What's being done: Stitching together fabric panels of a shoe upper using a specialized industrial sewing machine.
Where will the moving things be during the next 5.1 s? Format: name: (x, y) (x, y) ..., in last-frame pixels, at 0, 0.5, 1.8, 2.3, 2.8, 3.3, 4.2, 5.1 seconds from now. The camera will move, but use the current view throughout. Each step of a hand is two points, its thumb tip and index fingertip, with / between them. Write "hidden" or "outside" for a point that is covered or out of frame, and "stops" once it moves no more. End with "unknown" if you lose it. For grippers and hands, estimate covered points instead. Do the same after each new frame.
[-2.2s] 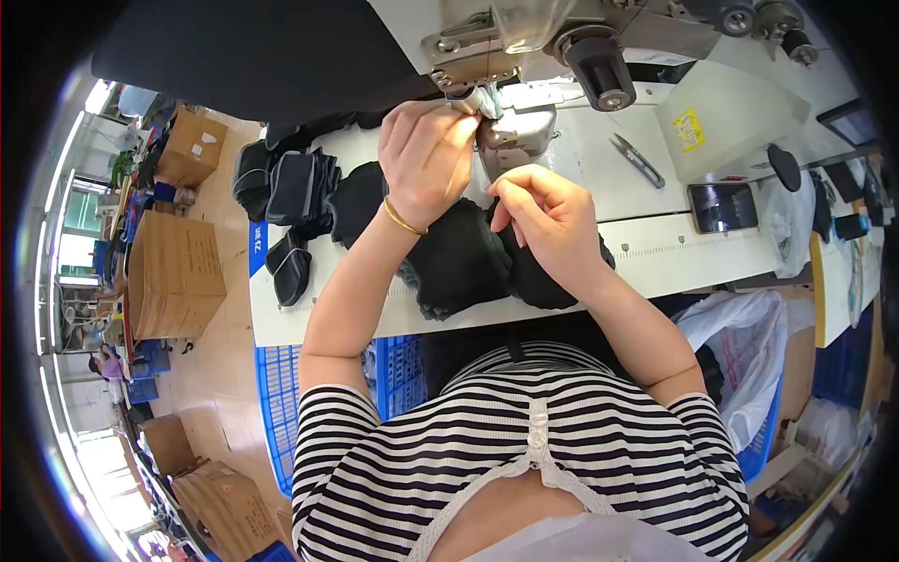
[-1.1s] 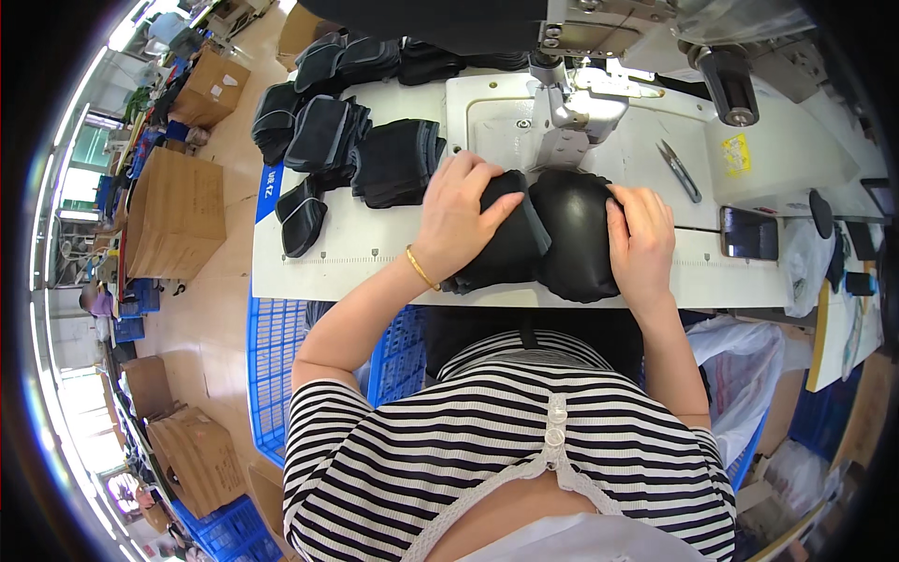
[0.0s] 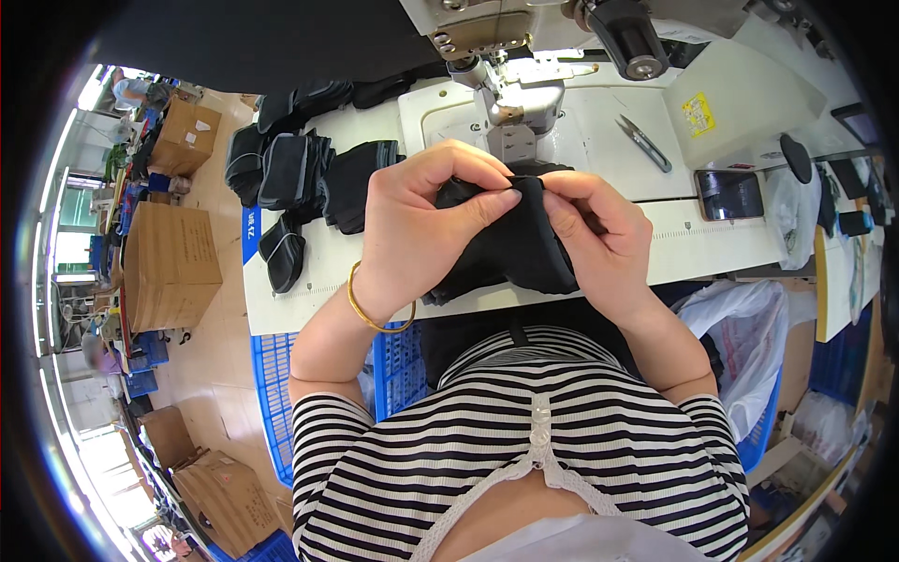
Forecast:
black fabric shoe panel with grey edge: (523, 236) (520, 231) (482, 175) (474, 159) (475, 159) (474, 158) (473, 136) (492, 118)
glossy black leather shoe panel: (584, 218) (584, 216) (494, 243) (481, 226) (483, 224) (483, 218) hidden hidden
left hand: (509, 199)/(500, 189) (516, 191)/(511, 171) (483, 119)/(484, 108) (477, 98)/(477, 85) (478, 96)/(473, 85) (475, 97)/(481, 89) (462, 87)/(470, 64) (466, 106)/(437, 75)
right hand: (547, 203)/(538, 187) (542, 194)/(537, 185) (541, 182)/(526, 180) (533, 162)/(519, 160) (534, 162)/(517, 160) (535, 166)/(518, 163) (522, 156)/(509, 154) (517, 129)/(500, 129)

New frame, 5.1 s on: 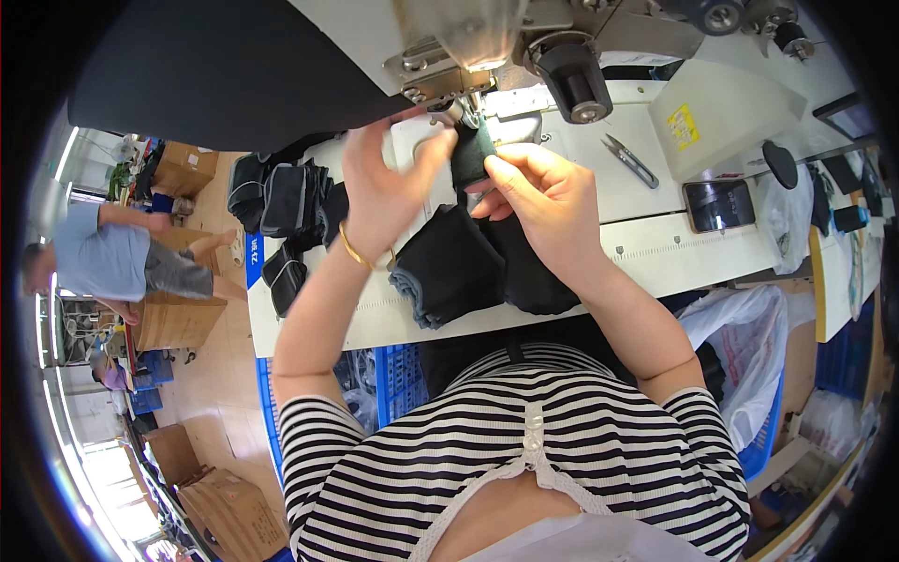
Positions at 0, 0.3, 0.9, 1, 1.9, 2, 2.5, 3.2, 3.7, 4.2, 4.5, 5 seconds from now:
black fabric shoe panel with grey edge: (472, 152) (456, 167) (445, 161) (447, 158) (447, 155) (447, 153) (457, 142) (445, 123) (440, 123) (427, 152) (358, 156) (331, 215)
glossy black leather shoe panel: (534, 271) (534, 271) (534, 271) (534, 271) (534, 271) (534, 271) (534, 271) (534, 271) (534, 271) (534, 271) (534, 271) (502, 264)
left hand: (448, 140)/(419, 111) (470, 175)/(461, 143) (468, 186)/(484, 168) (468, 186)/(485, 167) (455, 182)/(476, 164) (455, 180)/(475, 162) (453, 172)/(462, 140) (451, 140)/(458, 124) (454, 136)/(458, 124) (444, 147)/(439, 123) (349, 170)/(356, 132) (464, 239)/(444, 207)
right hand: (496, 161)/(481, 162) (497, 177)/(488, 163) (501, 172)/(489, 179) (504, 171)/(490, 180) (499, 167)/(494, 184) (497, 164)/(492, 181) (501, 164)/(489, 176) (500, 176)/(489, 187) (502, 187)/(493, 199) (541, 217)/(562, 185) (542, 235)/(564, 196) (549, 221)/(555, 193)

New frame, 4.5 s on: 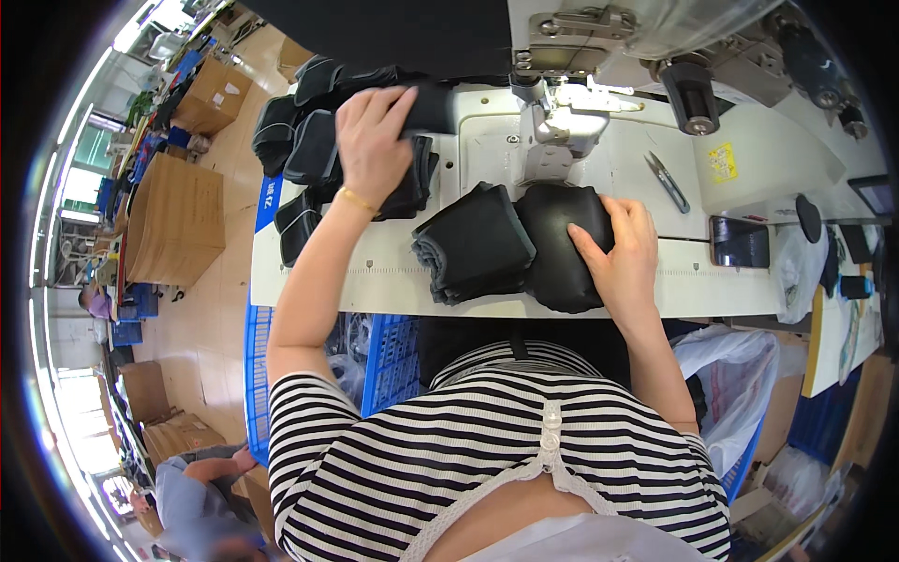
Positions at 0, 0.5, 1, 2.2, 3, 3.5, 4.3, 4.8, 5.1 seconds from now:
black fabric shoe panel with grey edge: (427, 110) (394, 158) stops
black fabric shoe panel with grey edge: (479, 240) (493, 243) (499, 241) (554, 254) (533, 217) (523, 177) (525, 172) (525, 169) (533, 166)
glossy black leather shoe panel: (565, 247) (555, 248) (566, 245) (606, 196) (600, 202) (534, 240) (538, 232) (546, 225) (559, 225)
left hand: (396, 129)/(413, 92) (498, 221)/(485, 186) (493, 206)/(498, 189) (552, 214)/(546, 198) (509, 169)/(505, 152) (521, 120)/(524, 115) (525, 112)/(523, 103) (516, 112)/(521, 98) (512, 114)/(509, 104)
right hand: (575, 233)/(604, 201) (585, 222)/(597, 196) (587, 206)/(600, 190) (580, 220)/(580, 209) (574, 238)/(574, 228) (569, 200)/(558, 198) (569, 195)/(563, 188) (574, 200)/(560, 200) (568, 201)/(551, 206)

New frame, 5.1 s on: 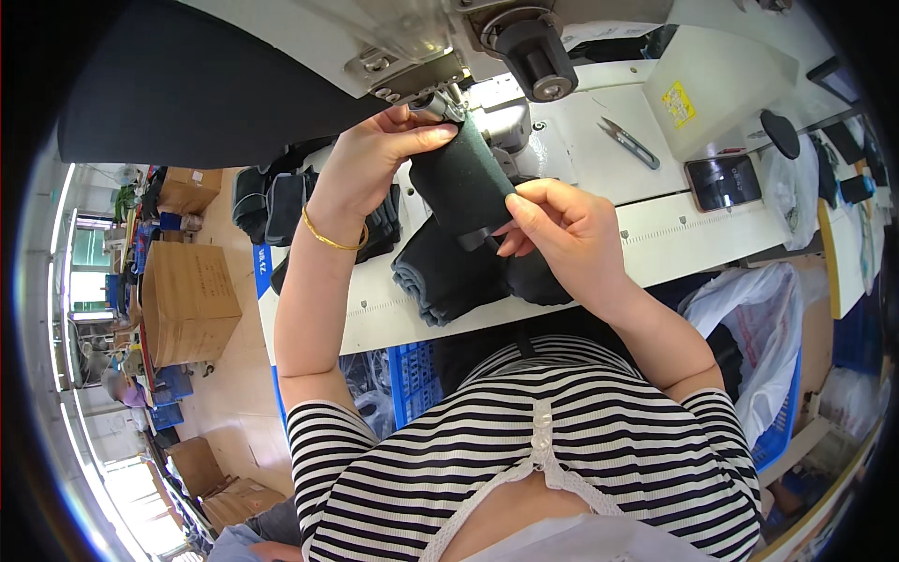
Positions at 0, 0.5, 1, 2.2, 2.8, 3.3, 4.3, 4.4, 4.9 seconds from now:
black fabric shoe panel with grey edge: (461, 180) (441, 183) (437, 165) (436, 137) (432, 142) (433, 138) (437, 119) stops
glossy black leather shoe panel: (476, 239) (464, 238) (453, 211) hidden hidden hidden hidden hidden hidden
left hand: (438, 131)/(434, 121) (438, 123)/(437, 112) (420, 101)/(420, 80) (465, 170)/(472, 154) (469, 192)/(478, 165) (457, 180)/(473, 157) (447, 158)/(453, 130) (447, 150)/(451, 128) (442, 128)/(445, 118)
right hand: (513, 200)/(500, 209) (510, 197)/(498, 204) (496, 174)/(482, 183) (500, 163)/(493, 166) (498, 161)/(491, 172) (494, 164)/(496, 182) (490, 166)/(478, 176) (490, 167)/(477, 178) (484, 179)/(474, 192)

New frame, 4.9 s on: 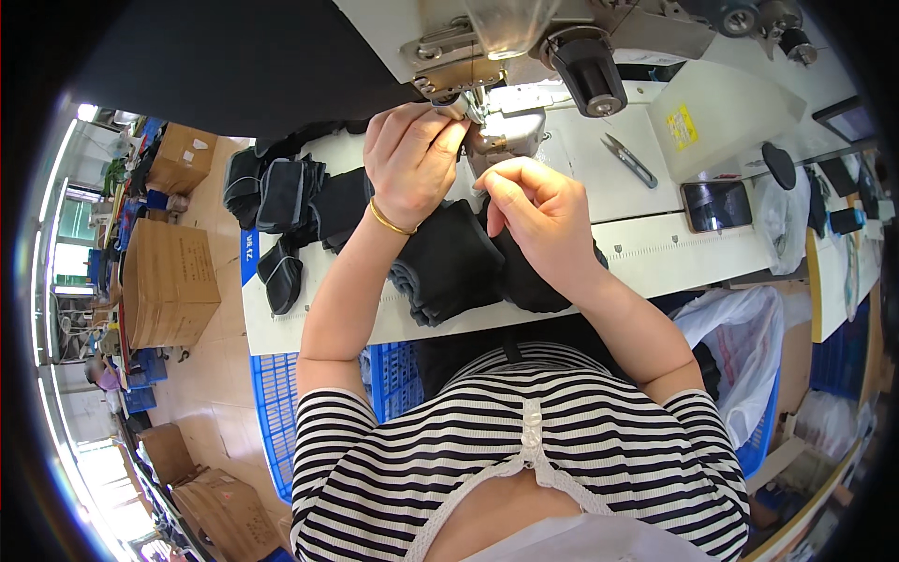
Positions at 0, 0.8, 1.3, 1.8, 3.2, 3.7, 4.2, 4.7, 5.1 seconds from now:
black fabric shoe panel with grey edge: (471, 115) (448, 141) (348, 209) (337, 209) stops
black fabric shoe panel with grey edge: (449, 261) (449, 261) (449, 261) (460, 260) (514, 258) (476, 225) (471, 201) (462, 182) (463, 183)
glossy black leather shoe panel: (531, 271) (531, 271) (531, 271) (513, 251) (573, 247) (520, 206) (480, 269) (475, 247) (474, 247)
left hand: (455, 127)/(460, 118) (449, 136)/(454, 114) (344, 233)/(347, 202) (454, 215)/(450, 204) (505, 219)/(505, 204) (461, 180)/(457, 164) (464, 151)/(465, 136) (468, 125)/(458, 117) (463, 124)/(445, 106)
right hand: (494, 181)/(482, 193) (516, 202)/(520, 185) (536, 221)/(557, 185) (567, 201)/(565, 189) (531, 226)/(530, 213) (536, 233)/(536, 218) (528, 218)/(520, 216) (523, 195)/(511, 194) (522, 194)/(511, 194)

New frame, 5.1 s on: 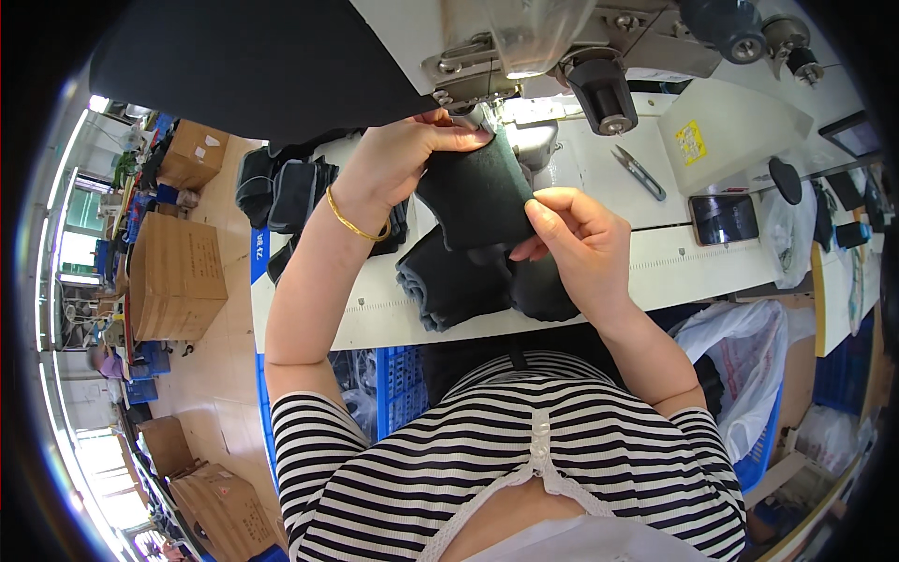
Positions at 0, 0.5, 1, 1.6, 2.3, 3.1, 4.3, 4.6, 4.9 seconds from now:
black fabric shoe panel with grey edge: (476, 192) (475, 187) (478, 188) (469, 174) (487, 156) (484, 144) (488, 128) (484, 120) (484, 118)
left hand: (478, 134)/(460, 115) (466, 131)/(470, 118) (472, 136)/(465, 126) (455, 118)/(460, 97) (456, 127)/(443, 103) (478, 183)/(498, 170) (468, 156)/(480, 132) (471, 137)/(476, 129) (469, 139)/(475, 129)
right hand: (534, 205)/(523, 204) (531, 213)/(520, 213) (533, 220)/(519, 222) (524, 198)/(511, 200) (518, 166)/(504, 168) (522, 168)/(510, 190) (517, 175)/(504, 187) (515, 181)/(502, 192) (517, 188)/(506, 200)

